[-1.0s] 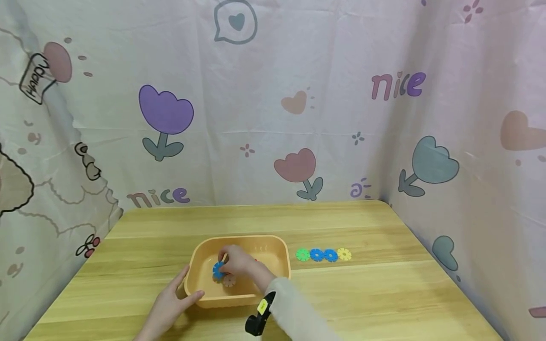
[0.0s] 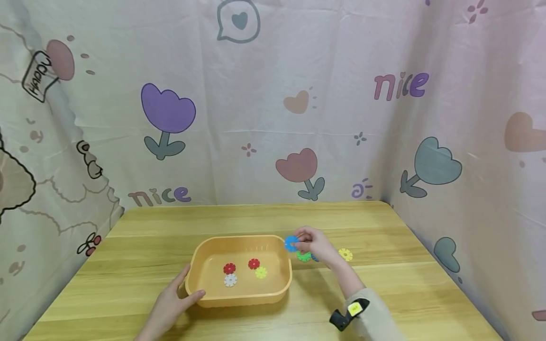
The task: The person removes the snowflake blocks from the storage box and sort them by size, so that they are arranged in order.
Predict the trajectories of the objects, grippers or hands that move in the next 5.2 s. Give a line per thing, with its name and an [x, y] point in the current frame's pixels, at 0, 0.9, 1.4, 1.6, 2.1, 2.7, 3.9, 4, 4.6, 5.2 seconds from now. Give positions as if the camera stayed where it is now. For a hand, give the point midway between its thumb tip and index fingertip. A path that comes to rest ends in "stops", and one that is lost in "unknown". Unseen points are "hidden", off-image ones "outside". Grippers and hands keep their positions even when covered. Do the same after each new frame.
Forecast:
large blue snowflake block: [292, 243] [359, 248] [358, 253] stops
right hand: [289, 243] [358, 250] [360, 255] [359, 255] [359, 255] [352, 239] [251, 244] [250, 246] [249, 263] [247, 265]

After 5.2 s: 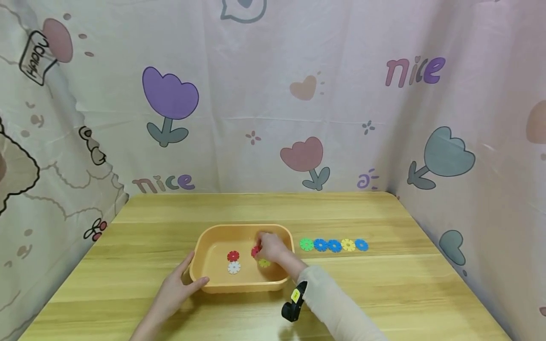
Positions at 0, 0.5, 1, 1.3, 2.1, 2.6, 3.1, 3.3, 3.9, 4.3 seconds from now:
small red snowflake block: [256, 251] [256, 238] [293, 220] [329, 221] [375, 243] stops
right hand: [250, 255] [254, 238] [292, 221] [328, 223] [375, 245] [377, 245] [369, 232] [357, 225] [295, 224] [264, 242]

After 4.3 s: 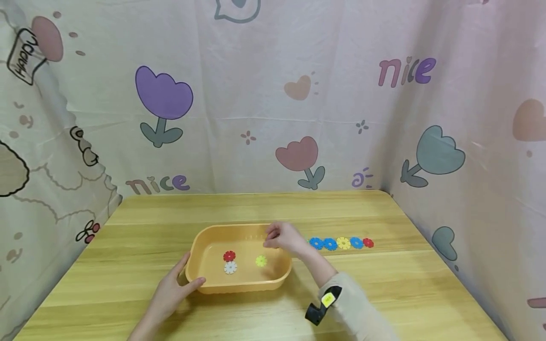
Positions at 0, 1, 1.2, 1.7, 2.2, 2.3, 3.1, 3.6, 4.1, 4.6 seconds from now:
small lime-yellow snowflake block: [261, 261] [257, 263] [256, 265] [251, 265] [256, 246] [261, 243] [331, 240] [371, 238] [379, 239] [380, 241]
right hand: [260, 242] [254, 268] [252, 270] [247, 264] [253, 247] [257, 245] [331, 241] [370, 240] [380, 241] [382, 244]

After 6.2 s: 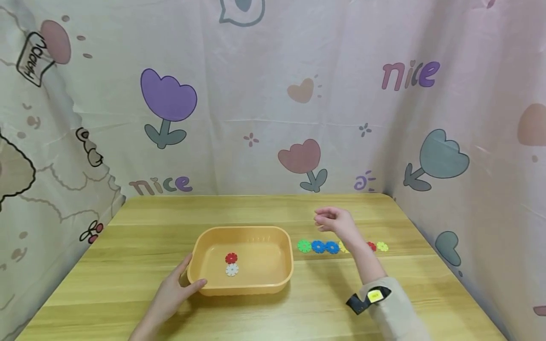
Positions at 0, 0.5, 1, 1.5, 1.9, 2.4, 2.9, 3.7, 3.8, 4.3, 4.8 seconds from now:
small white snowflake block: [232, 269] [232, 269] [232, 269] [230, 270] [231, 269] [238, 262] [261, 240] [331, 235] [342, 236] [383, 237] [395, 241]
right hand: [312, 217] [250, 233] [225, 258] [227, 271] [227, 274] [232, 263] [255, 241] [330, 237] [341, 237] [381, 239] [397, 245]

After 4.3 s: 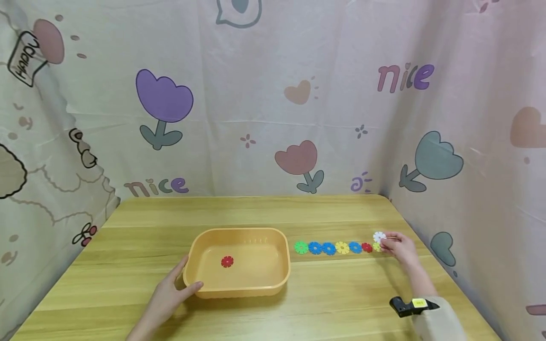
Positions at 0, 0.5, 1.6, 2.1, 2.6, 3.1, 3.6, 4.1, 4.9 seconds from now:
small white snowflake block: [380, 238] [392, 242] [390, 247] stops
right hand: [377, 240] [393, 246] [394, 251] [383, 238] [338, 220] [280, 229] [230, 248] [223, 259] [223, 268]

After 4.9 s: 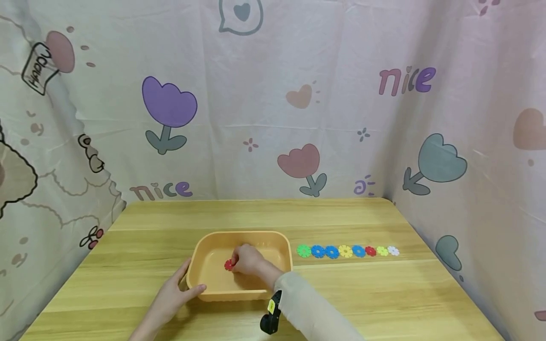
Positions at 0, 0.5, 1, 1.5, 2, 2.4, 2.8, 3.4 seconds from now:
small red snowflake block: [229, 265] [230, 265] [234, 265] [257, 246] [320, 233] [362, 236] [398, 240] [407, 251]
right hand: [226, 271] [223, 269] [228, 268] [251, 246] [315, 234] [359, 237] [396, 240] [409, 255]

